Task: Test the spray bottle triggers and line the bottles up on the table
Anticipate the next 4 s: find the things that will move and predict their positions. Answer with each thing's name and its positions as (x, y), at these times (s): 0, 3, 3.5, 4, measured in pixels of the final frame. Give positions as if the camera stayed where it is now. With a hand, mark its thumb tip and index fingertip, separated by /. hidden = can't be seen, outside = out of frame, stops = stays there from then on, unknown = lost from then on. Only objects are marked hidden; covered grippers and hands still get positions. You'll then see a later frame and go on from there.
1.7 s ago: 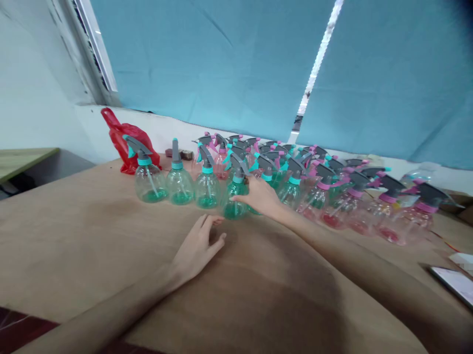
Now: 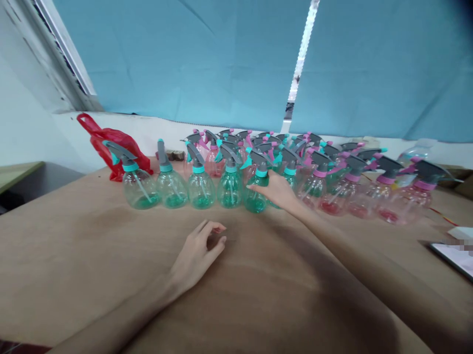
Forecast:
green spray bottle with grey trigger head: (258, 187) hidden (377, 195) (375, 195)
right hand: (249, 184)/(262, 178) (321, 258)/(305, 227) (321, 250)/(305, 227) (321, 251)/(306, 227)

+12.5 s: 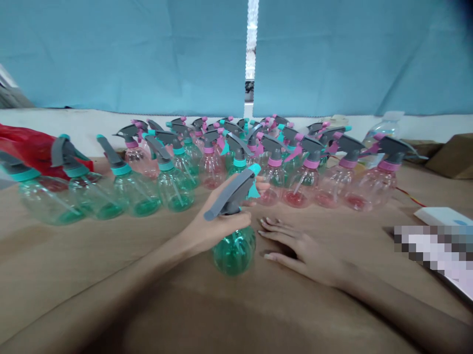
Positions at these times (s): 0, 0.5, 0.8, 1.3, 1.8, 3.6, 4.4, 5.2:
green spray bottle with grey trigger head: (234, 234) (235, 235) (235, 235) (236, 235) (237, 235) hidden (201, 227) (206, 187)
left hand: (249, 216)/(266, 186) (253, 221)/(265, 196) unknown
right hand: (270, 260)/(258, 232) (270, 260)/(258, 230) (270, 260)/(258, 230) (270, 260)/(258, 230) (270, 260)/(259, 231) (265, 262)/(256, 230) (195, 249)/(209, 222) (207, 198)/(213, 175)

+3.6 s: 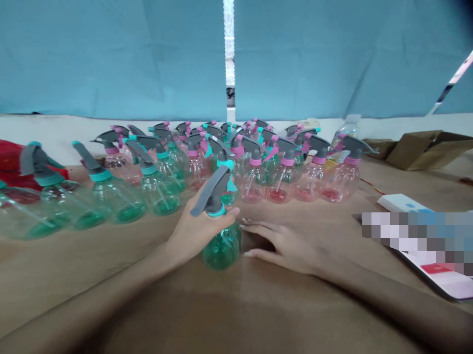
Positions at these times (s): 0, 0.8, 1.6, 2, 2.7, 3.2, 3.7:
green spray bottle with grey trigger head: hidden (185, 228) (191, 191) (192, 188) (190, 188) stops
right hand: (249, 256)/(240, 228) (180, 249)/(193, 223) (193, 200)/(198, 178) (200, 198)/(199, 174) (182, 196)/(199, 177) (184, 195)/(197, 173) (225, 186)/(234, 174)

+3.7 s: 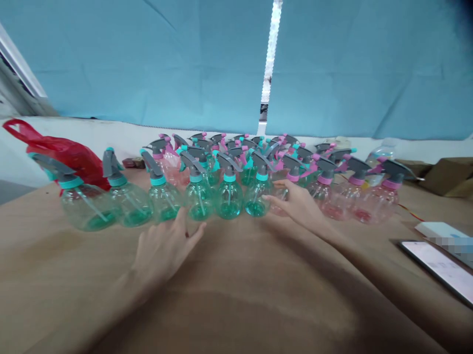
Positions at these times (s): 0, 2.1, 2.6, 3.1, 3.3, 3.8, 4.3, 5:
green spray bottle with grey trigger head: (259, 191) hidden (335, 229) (325, 227) stops
left hand: (202, 223)/(188, 207) (298, 279)/(284, 241) (286, 264)/(280, 238) (283, 262)/(276, 237) stops

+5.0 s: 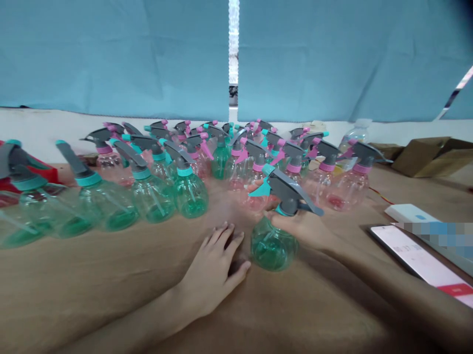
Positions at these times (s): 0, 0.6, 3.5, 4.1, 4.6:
right hand: (266, 216)/(269, 214) (272, 215)/(286, 219) unknown

